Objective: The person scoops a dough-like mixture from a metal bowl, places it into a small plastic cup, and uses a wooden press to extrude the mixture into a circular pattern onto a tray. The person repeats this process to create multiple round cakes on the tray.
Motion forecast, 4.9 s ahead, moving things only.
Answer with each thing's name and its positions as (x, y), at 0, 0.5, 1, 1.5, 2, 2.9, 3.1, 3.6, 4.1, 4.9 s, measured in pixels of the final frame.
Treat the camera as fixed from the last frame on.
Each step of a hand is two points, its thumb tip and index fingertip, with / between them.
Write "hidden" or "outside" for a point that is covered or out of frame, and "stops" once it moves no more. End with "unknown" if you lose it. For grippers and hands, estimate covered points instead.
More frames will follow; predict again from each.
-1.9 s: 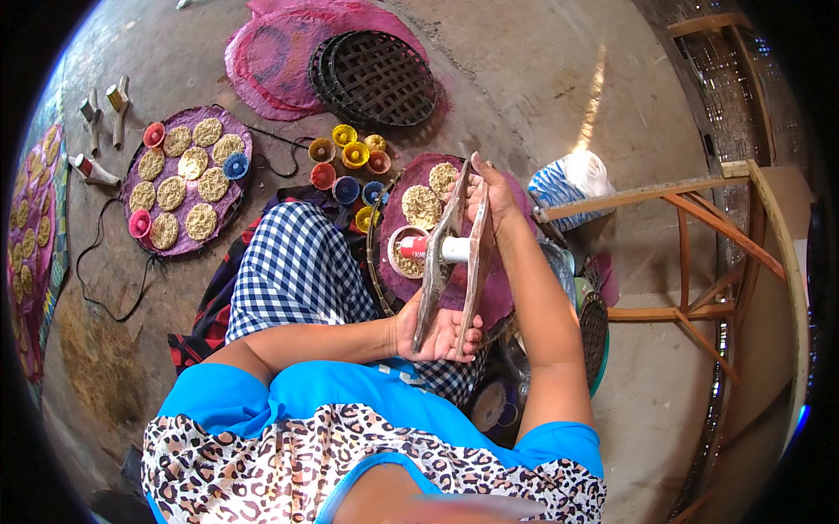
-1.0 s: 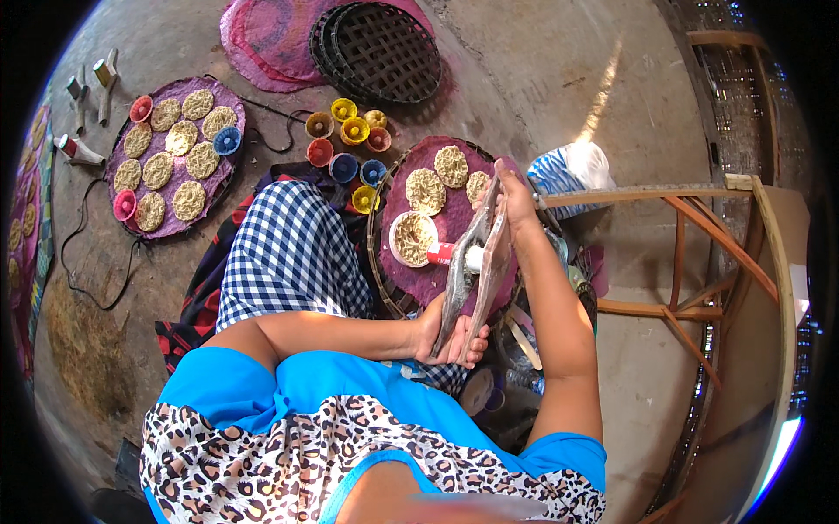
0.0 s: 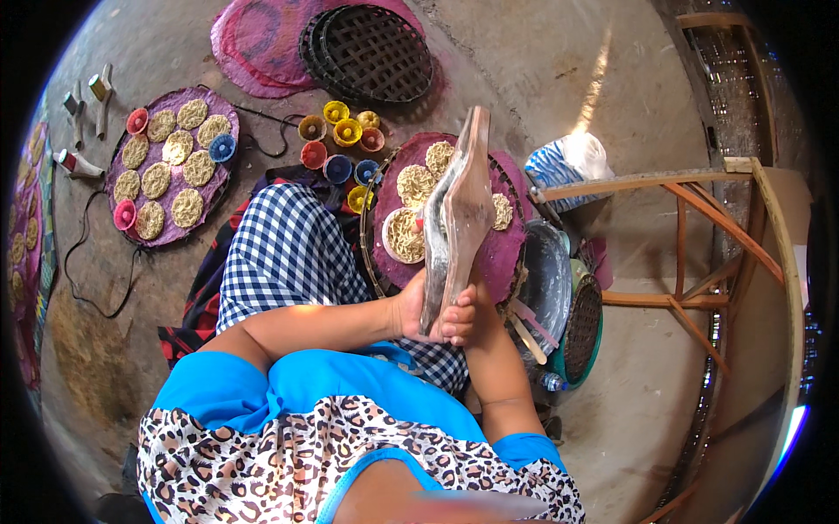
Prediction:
wooden press half with red can: (435, 225) (501, 254) (525, 289) (530, 296) (545, 274) (480, 228) (472, 226) (491, 210) (481, 189) (559, 348)
wooden press half with white plunger: (464, 216) (534, 271) (549, 320) (550, 326) (569, 300) (505, 227) (496, 224) (513, 214) (505, 185) (550, 365)
pale pink plastic ring mold: (406, 236) (406, 236) (412, 235) (434, 227) (453, 211) stops
left hand: (452, 261)/(455, 299) (483, 283)/(499, 348) (498, 310)/(501, 378) (498, 305)/(501, 376) (514, 281)/(515, 354) (502, 253)/(502, 271) (491, 250)/(494, 271) (500, 242)/(498, 269) (497, 228)/(486, 254) (357, 330)/(358, 329)
right hand: (449, 237)/(438, 215) (393, 281)/(415, 235) (390, 260)/(457, 214) (412, 254)/(476, 211) (438, 235)/(488, 200) (483, 156)/(490, 160) (472, 153)/(476, 157) (532, 132)/(510, 138) (495, 212)/(478, 200) (613, 380)/(601, 354)

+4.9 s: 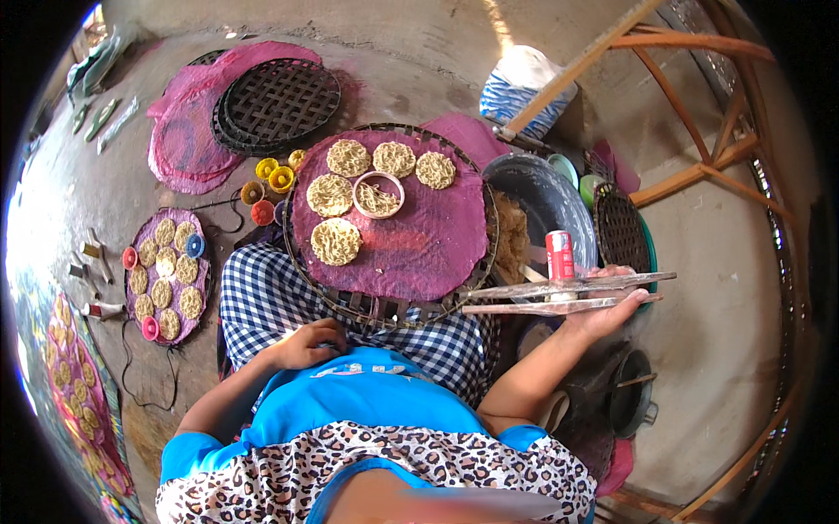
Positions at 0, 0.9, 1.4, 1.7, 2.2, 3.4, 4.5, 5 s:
wooden press half with red can: (564, 282) (580, 335) (562, 325) (528, 284) (323, 236) (218, 235) (244, 242) (244, 240)
wooden press half with white plunger: (561, 307) (588, 355) (582, 345) (549, 305) (352, 244) (199, 227) (218, 240) (225, 233)
left hand: (338, 345)/(344, 344) (355, 329)/(347, 329) (336, 337)/(327, 338) (326, 354)/(339, 335) (345, 247)/(345, 217) (229, 216)/(225, 206) (238, 227)/(238, 226) (248, 217)/(250, 213)
right hand: (648, 294)/(621, 268) (644, 364)/(630, 333) (624, 337)/(606, 310) (587, 269)/(560, 249) (517, 279)/(529, 267) (443, 241)/(442, 239) (463, 237)/(462, 232) (466, 239)/(463, 229)

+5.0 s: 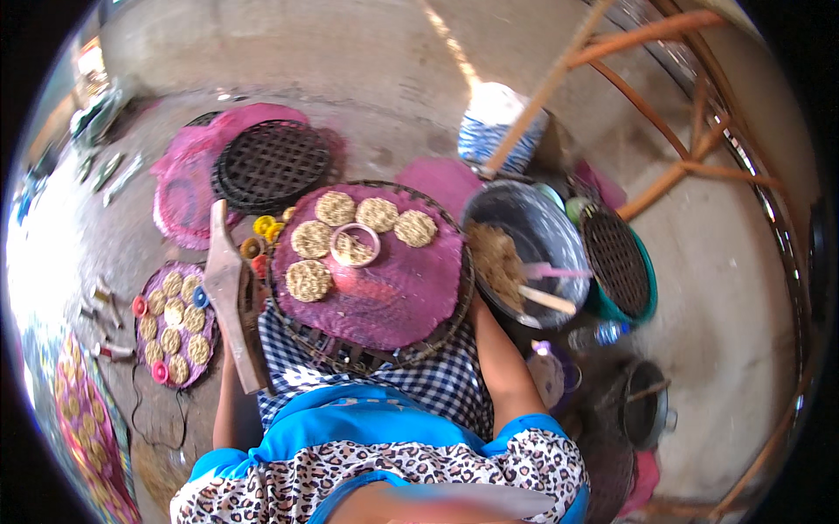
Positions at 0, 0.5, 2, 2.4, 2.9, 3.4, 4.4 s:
wooden press half with red can: (244, 288) (262, 281) (393, 189) (395, 185) (370, 181) (313, 173) (503, 209)
wooden press half with white plunger: (225, 282) (241, 273) (482, 268) (440, 277) stops
wooden spatula: (547, 299) (547, 299) (547, 299) (547, 299) (552, 292) (530, 269) (575, 263)
left hand: (246, 268)/(248, 264) (254, 267)/(258, 261) (433, 198)/(435, 183) (433, 192)/(431, 181) (388, 210)/(397, 192) (323, 199)/(330, 181) (504, 206)/(512, 183)
right hand: (453, 278)/(450, 269) (512, 267)/(508, 259) (487, 301)/(451, 319) (481, 292)/(480, 284) (550, 288)/(549, 290) (515, 264)/(516, 264) (589, 275)/(581, 281)

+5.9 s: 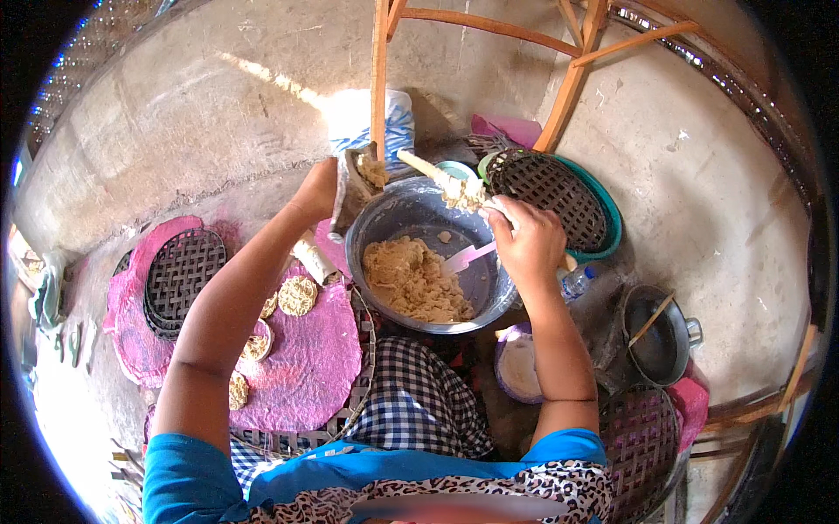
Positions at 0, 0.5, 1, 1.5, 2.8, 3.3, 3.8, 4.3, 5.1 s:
wooden press half with red can: (357, 181) (381, 165) (389, 188) (311, 142) (221, 319) (243, 349) (258, 317) (259, 314) (270, 310)
wooden press half with white plunger: (309, 252) (309, 252) (309, 252) (309, 252) (320, 318) (300, 368) (314, 278) (297, 274) (307, 272)
wooden spatula: (455, 187) (466, 161) (436, 199) (434, 242) (430, 295) stops
left hand: (374, 195)/(368, 174) (404, 159)/(403, 124) (402, 183)/(392, 148) (339, 161)/(344, 140) (230, 349)/(220, 332) (270, 363)/(261, 338) (267, 340)/(306, 364) (265, 327)/(277, 344) (287, 331)/(296, 347)
right hand: (489, 210)/(498, 197) (488, 200)/(484, 198) (450, 226)/(457, 217) (462, 257)/(469, 258) (255, 296)/(254, 250) (203, 347)/(189, 295) (238, 231)/(236, 235) (232, 246)/(244, 246) (244, 246)/(250, 247)

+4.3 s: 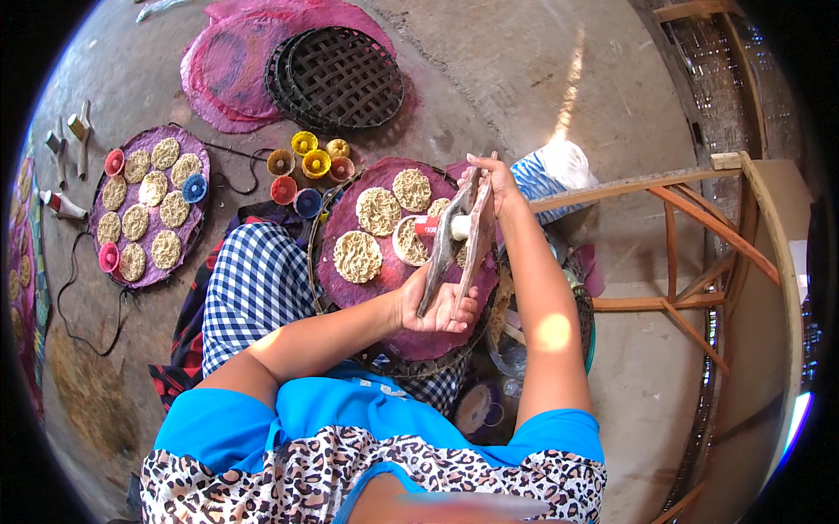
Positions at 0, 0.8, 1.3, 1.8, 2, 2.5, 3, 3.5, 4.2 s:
wooden press half with red can: (442, 231) (449, 236) (470, 243) (456, 228) (482, 236) (515, 271) (529, 307) (530, 317) (530, 323)
wooden press half with white plunger: (476, 232) (480, 238) (500, 247) (485, 216) (518, 243) (545, 288) (551, 332) (551, 343) (548, 348)
left hand: (451, 254)/(472, 291) (458, 274)/(469, 300) (474, 282)/(481, 314) (470, 263)/(479, 289) (481, 277)/(502, 322) (489, 300)/(507, 361) (495, 322)/(503, 387) (493, 328)/(496, 394) (492, 334)/(495, 397)
right hand: (468, 156)/(469, 164) (472, 167)/(471, 172) (527, 165)/(496, 172) (482, 227)/(459, 216) (450, 245)/(453, 224) (409, 262)/(423, 231) (419, 267)/(437, 238) (418, 268)/(440, 239) (409, 273)/(429, 247)

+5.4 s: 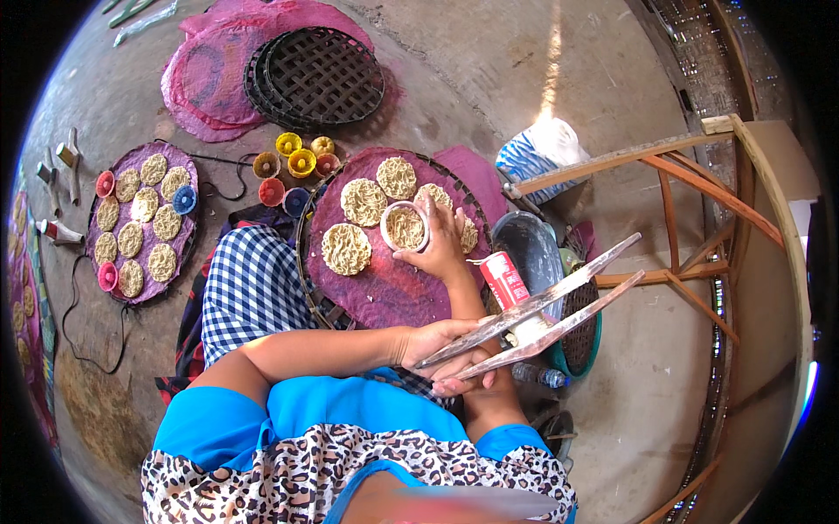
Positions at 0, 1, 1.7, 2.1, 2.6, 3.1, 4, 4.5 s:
wooden press half with red can: (520, 309) (503, 321) (418, 292) (403, 279) (406, 280) (331, 212) (495, 320) (465, 224)
wooden press half with white plunger: (541, 337) (527, 347) (446, 287) (429, 274) (433, 268) (361, 200) (496, 352) (492, 229)
pale pink plastic ring mold: (405, 227) (383, 286) stops
left hand: (485, 320)/(490, 385) (467, 334)/(476, 399) (442, 331)/(442, 349) (422, 319)/(425, 339) (430, 327)/(419, 349) (363, 257)/(352, 293) (451, 316)/(468, 299) (470, 235)/(482, 207)
right hand: (396, 257)/(430, 191) (481, 266)/(455, 239) (417, 201)/(426, 203) (398, 186)/(408, 195) (439, 231)/(408, 224) (417, 288)/(426, 253) (551, 311)/(535, 310) (467, 325)/(492, 293)

